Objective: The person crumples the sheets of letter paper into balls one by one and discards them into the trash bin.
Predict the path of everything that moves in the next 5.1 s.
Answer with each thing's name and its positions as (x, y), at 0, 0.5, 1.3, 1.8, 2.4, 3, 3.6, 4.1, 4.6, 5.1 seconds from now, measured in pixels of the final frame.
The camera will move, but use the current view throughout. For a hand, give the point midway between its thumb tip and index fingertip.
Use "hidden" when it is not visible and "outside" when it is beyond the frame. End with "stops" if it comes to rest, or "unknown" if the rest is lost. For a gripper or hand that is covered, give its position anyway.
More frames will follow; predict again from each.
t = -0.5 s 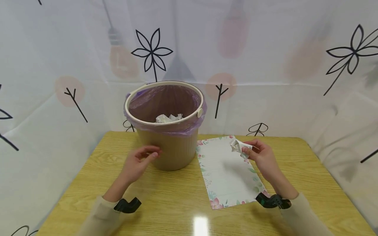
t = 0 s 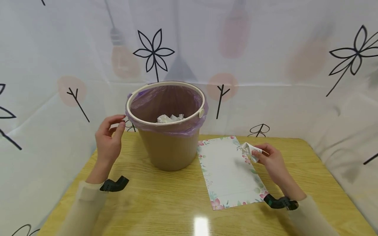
crumpled white paper ball: (250, 151) (255, 149) (250, 126) (244, 114) (235, 103) (224, 97) (206, 91) (196, 99) (185, 99) (179, 103)
left hand: (128, 120) (139, 109) (137, 111) stops
right hand: (259, 150) (264, 148) (259, 125) (254, 112) (244, 102) (232, 93) (215, 86) (199, 91) (188, 93) (181, 96)

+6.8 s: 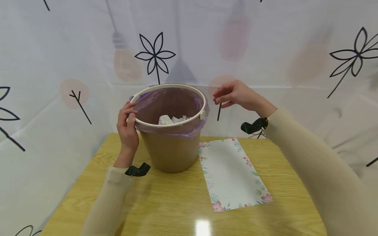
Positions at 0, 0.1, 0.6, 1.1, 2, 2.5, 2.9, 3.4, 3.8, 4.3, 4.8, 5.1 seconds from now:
floral-bordered letter paper: (232, 174) (232, 174) (232, 174) (232, 174) (230, 173) (228, 173) (228, 174) (227, 173) (226, 170) (229, 167) (226, 167) (226, 167)
left hand: (138, 114) (138, 114) (135, 112) (127, 121) (165, 169) (193, 180) (205, 180) (212, 179) (221, 173) stops
right hand: (220, 99) (226, 105) (243, 134) (251, 158) (250, 169) (250, 168) (249, 167) (246, 169) (243, 169) (244, 167) (243, 170) (247, 168)

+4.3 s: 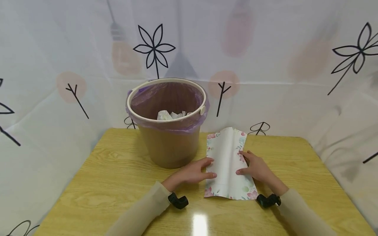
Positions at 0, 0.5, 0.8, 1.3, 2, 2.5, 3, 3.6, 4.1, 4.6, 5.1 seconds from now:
floral-bordered letter paper: (229, 163) (226, 163) (225, 163) (225, 161) (230, 156) (235, 150) (235, 153) (232, 155) (234, 149) (242, 142) (246, 142)
left hand: (221, 168) (222, 169) (223, 169) (224, 169) (221, 165) (219, 161) (217, 156) (223, 153) (233, 156) (235, 165) (225, 163)
right hand: (243, 163) (242, 166) (245, 164) (243, 156) (253, 147) (262, 145) (262, 151) (249, 155) (241, 151) (248, 148) (260, 145)

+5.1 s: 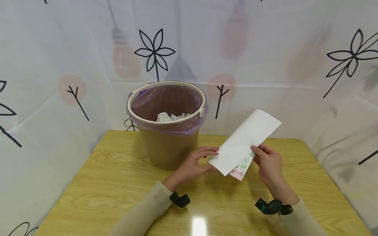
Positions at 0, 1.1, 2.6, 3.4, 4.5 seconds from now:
floral-bordered letter paper: (244, 144) (240, 151) (238, 145) (238, 143) (229, 149)
right hand: (258, 146) (250, 145) (242, 152) (240, 154) (230, 159)

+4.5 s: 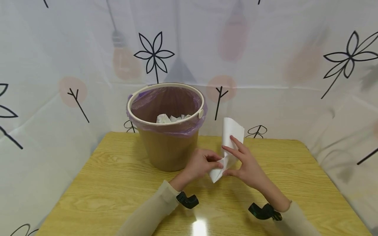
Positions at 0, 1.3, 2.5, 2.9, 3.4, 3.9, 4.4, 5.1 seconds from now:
floral-bordered letter paper: (229, 149) (222, 155) (224, 160) (225, 159) (224, 159) (220, 158) (222, 166) (224, 169)
left hand: (229, 163) (229, 152) (228, 155) (231, 163) (232, 159) (226, 157) (226, 160) (228, 164)
right hand: (229, 160) (228, 164) (233, 160) (235, 157) (235, 157) (234, 153) (239, 157) (235, 170)

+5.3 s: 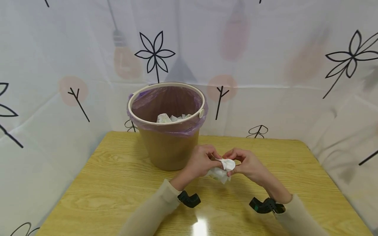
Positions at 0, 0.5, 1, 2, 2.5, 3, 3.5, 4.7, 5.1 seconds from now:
floral-bordered letter paper: (223, 168) (224, 166) (224, 165) (227, 160) (226, 159) (225, 160) (225, 160) (222, 155) (217, 153)
left hand: (228, 164) (231, 159) (229, 162) (234, 166) (233, 162) (230, 164) (228, 161) (226, 148) (223, 146)
right hand: (233, 169) (233, 165) (235, 166) (235, 158) (233, 157) (231, 160) (231, 160) (227, 160) (223, 162)

